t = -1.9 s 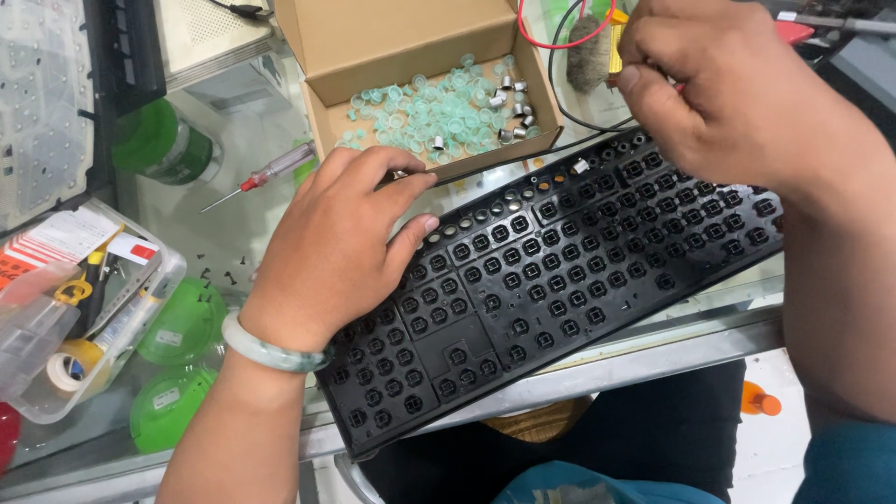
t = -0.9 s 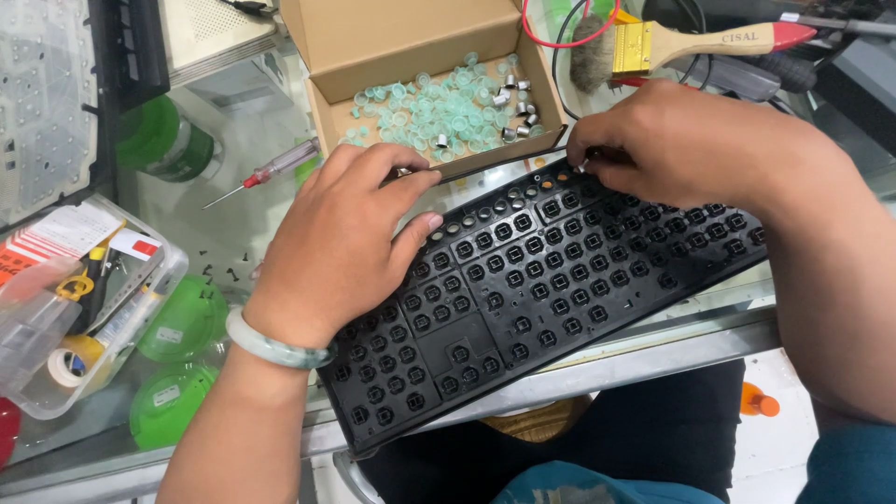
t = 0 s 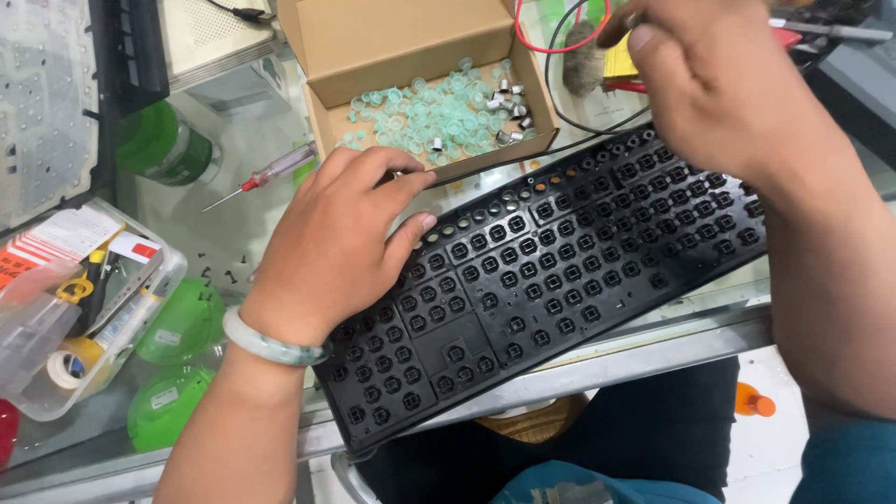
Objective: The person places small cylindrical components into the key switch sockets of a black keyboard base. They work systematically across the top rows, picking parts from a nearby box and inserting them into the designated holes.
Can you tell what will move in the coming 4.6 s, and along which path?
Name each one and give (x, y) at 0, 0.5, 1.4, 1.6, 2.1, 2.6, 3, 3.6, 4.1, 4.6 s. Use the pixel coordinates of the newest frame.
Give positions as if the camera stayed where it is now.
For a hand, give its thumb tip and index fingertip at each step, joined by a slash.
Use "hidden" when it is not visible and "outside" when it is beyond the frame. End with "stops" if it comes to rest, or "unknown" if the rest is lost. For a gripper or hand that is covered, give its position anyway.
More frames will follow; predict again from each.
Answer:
black keyboard base: (526, 286) (536, 282) (547, 274) stops
metal tweezers: (590, 112) (623, 95) (603, 146) (603, 134) (626, 135) (591, 135) (591, 152) (602, 142) (613, 137) (643, 112)
left hand: (427, 221)/(430, 180) (433, 226)/(436, 183) (464, 258)/(472, 214) stops
right hand: (656, 30)/(616, 53) (617, 137)/(606, 109) (607, 162)/(605, 145) (612, 160)/(591, 128) (622, 148)/(607, 133) (595, 146)/(590, 148) (582, 170)/(581, 160) (591, 154)/(593, 159) (595, 147)/(599, 152) (654, 105)/(634, 126)

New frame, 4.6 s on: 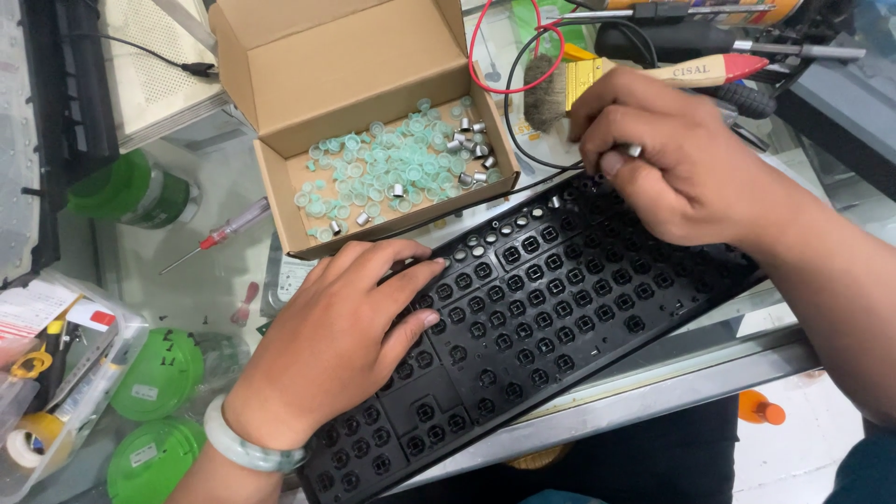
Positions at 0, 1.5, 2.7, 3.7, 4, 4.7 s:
metal tweezers: (605, 157) (597, 115) (600, 159) (589, 168) (588, 170) (585, 177)
left hand: (433, 317)/(439, 266) (343, 279)/(383, 260) (340, 298)/(381, 281) (331, 296)/(377, 279) (335, 295)/(380, 277) (342, 293)/(382, 277)
right hand: (615, 150)/(597, 170) (580, 127)/(557, 74) (597, 179)/(590, 160) (578, 177)/(581, 182) (578, 183)/(579, 185) (576, 186)/(577, 190)

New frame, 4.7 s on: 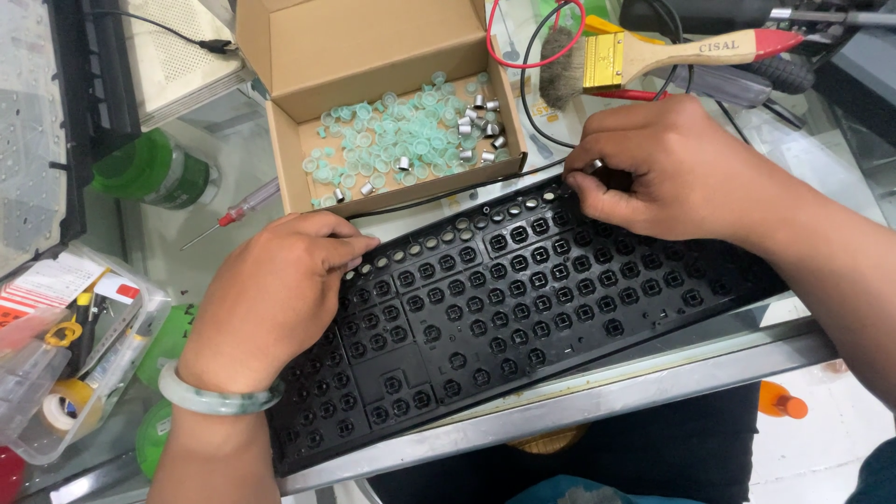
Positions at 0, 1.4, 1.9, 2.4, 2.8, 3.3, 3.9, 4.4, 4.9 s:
metal tweezers: (585, 169) (603, 163) (608, 153) (591, 163) (587, 167) (594, 163) (595, 157) (626, 125) (585, 187)
right hand: (575, 178)/(576, 182) (588, 167)/(589, 176) (591, 162)/(595, 166) (577, 174)/(584, 176) (574, 178)/(578, 178) (579, 171)/(586, 176) (582, 166)/(586, 175) (638, 117)/(623, 124) (579, 196)/(559, 186)

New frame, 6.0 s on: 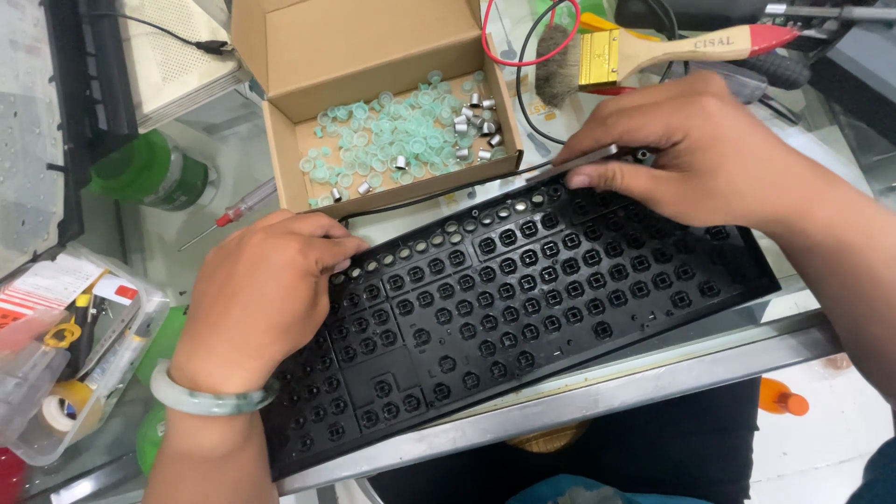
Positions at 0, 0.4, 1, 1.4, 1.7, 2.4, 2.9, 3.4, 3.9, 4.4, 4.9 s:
metal tweezers: (574, 162) (584, 136) (565, 155) (587, 157) (570, 167) (581, 174) (584, 174) (587, 166) (582, 177) stops
left hand: (307, 265)/(362, 252) (309, 267)/(364, 251) (319, 263)/(367, 251) (321, 262)/(368, 250) (322, 263)/(368, 250) stops
right hand: (568, 184)/(564, 166) (584, 147)/(547, 124) (569, 160)/(562, 153) (575, 173)/(581, 174) (552, 192)/(562, 184) (563, 194)/(558, 190) (560, 190)/(556, 188) (564, 187)/(562, 182) (564, 198)/(559, 196) (564, 193)/(562, 192) (563, 191)/(565, 189)

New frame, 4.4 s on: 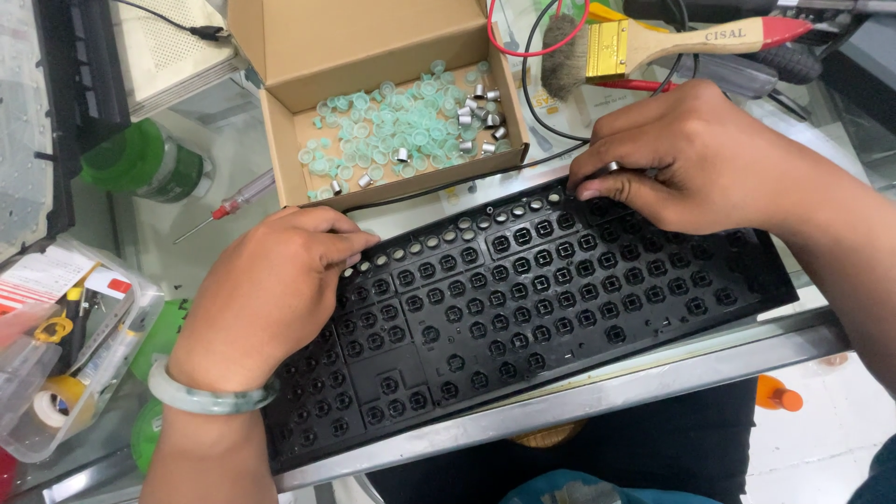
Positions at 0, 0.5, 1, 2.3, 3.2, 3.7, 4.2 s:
metal tweezers: (599, 171) (601, 169) (619, 150) (613, 161) (608, 162) (618, 154) (618, 137)
left hand: (329, 256)/(375, 246) (332, 258)/(376, 247) (333, 256)/(375, 245) (344, 226)/(408, 183) (387, 218)/(415, 187) stops
right hand: (579, 190)/(577, 188) (579, 187)/(580, 185) (592, 161)/(593, 166) (598, 188)/(587, 184) (594, 184)/(585, 181) (598, 177)/(594, 174) (591, 156)/(595, 148)

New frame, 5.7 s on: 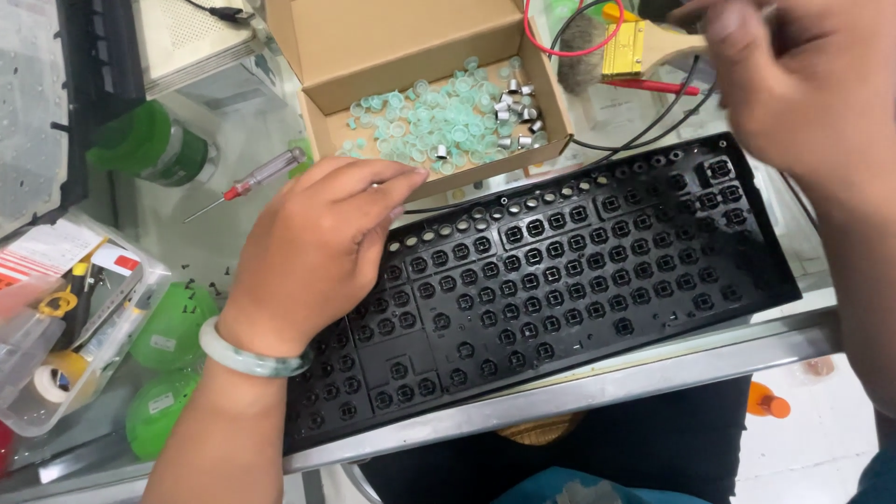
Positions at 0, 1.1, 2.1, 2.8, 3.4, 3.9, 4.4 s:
metal tweezers: (717, 11) (663, 108) (650, 125) (659, 144) (654, 149) stops
left hand: (375, 203)/(423, 175) (386, 205)/(411, 183) (395, 210)/(412, 186) stops
right hand: (716, 3)/(686, 24) (648, 128)/(637, 106) (656, 140)/(637, 122) (651, 177)/(636, 166) (644, 179)/(632, 168) stops

